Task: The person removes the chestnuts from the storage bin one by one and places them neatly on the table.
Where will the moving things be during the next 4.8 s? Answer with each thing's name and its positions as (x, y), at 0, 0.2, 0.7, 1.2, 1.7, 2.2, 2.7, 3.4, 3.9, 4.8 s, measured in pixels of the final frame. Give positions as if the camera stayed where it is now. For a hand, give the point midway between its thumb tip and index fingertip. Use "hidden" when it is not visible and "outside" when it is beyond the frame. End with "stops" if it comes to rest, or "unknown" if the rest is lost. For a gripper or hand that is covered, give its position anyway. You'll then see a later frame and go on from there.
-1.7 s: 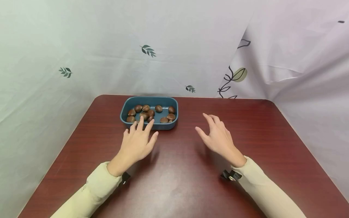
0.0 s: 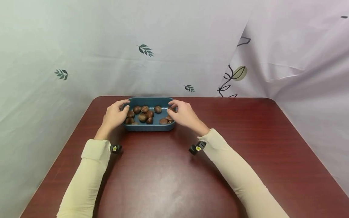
brown chestnut: (150, 121) (150, 121) (150, 121) (150, 120) (150, 120) (149, 119) (157, 110) (183, 104) (188, 113) (190, 116)
right hand: (164, 107) (161, 107) (150, 112) (145, 118) (144, 120) (144, 120) (152, 111) (180, 104) (185, 112) (188, 116)

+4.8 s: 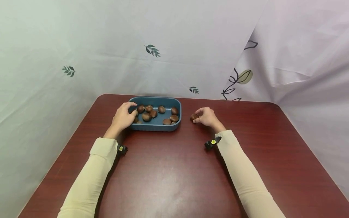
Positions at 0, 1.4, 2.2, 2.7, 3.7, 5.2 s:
brown chestnut: (167, 122) (167, 122) (165, 121) (164, 121) (165, 119) (194, 113)
right hand: (192, 118) (161, 116) (158, 121) (157, 124) (159, 118) (192, 110)

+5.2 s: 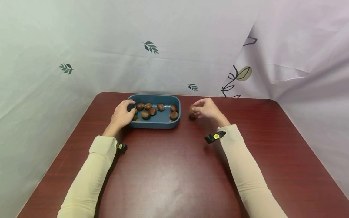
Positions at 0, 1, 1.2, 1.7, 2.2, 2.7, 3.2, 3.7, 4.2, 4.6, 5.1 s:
brown chestnut: (193, 110) (202, 113) stops
brown chestnut: (171, 121) (171, 121) (171, 121) (171, 121) (171, 121) (171, 121) (169, 120) (167, 120) (165, 119) (162, 120) (161, 119)
right hand: (191, 108) (201, 112) (201, 113) (201, 114) (202, 108) (183, 104) (162, 111) (159, 115) (159, 120) (155, 121) (153, 120)

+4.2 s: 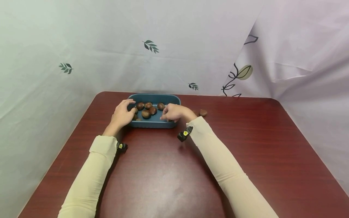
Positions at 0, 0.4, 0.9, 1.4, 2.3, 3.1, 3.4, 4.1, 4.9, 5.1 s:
brown chestnut: (165, 119) (162, 119) (161, 119) (160, 116) (167, 109) (188, 107) (194, 108) (209, 110) (212, 115) (212, 115)
right hand: (160, 120) (155, 121) (154, 120) (155, 116) (164, 107) (185, 103) (192, 104) (209, 107) (211, 112) (211, 112)

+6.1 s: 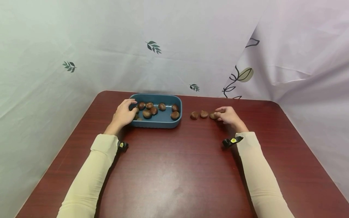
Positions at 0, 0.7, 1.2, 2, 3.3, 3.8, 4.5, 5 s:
brown chestnut: (175, 115) (175, 115) (175, 115) hidden (164, 115) (163, 116) (160, 115) (164, 110)
right hand: (214, 112) (193, 104) (171, 105) (162, 103) (161, 110) (160, 114) (156, 112) (160, 108)

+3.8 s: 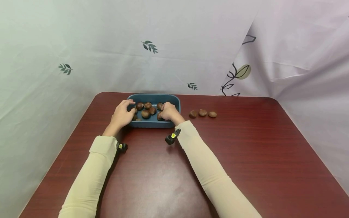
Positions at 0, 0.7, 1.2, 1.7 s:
brown chestnut: (161, 116) (158, 114) (162, 110) (170, 107)
right hand: (159, 114) (154, 112) (158, 108) (166, 105)

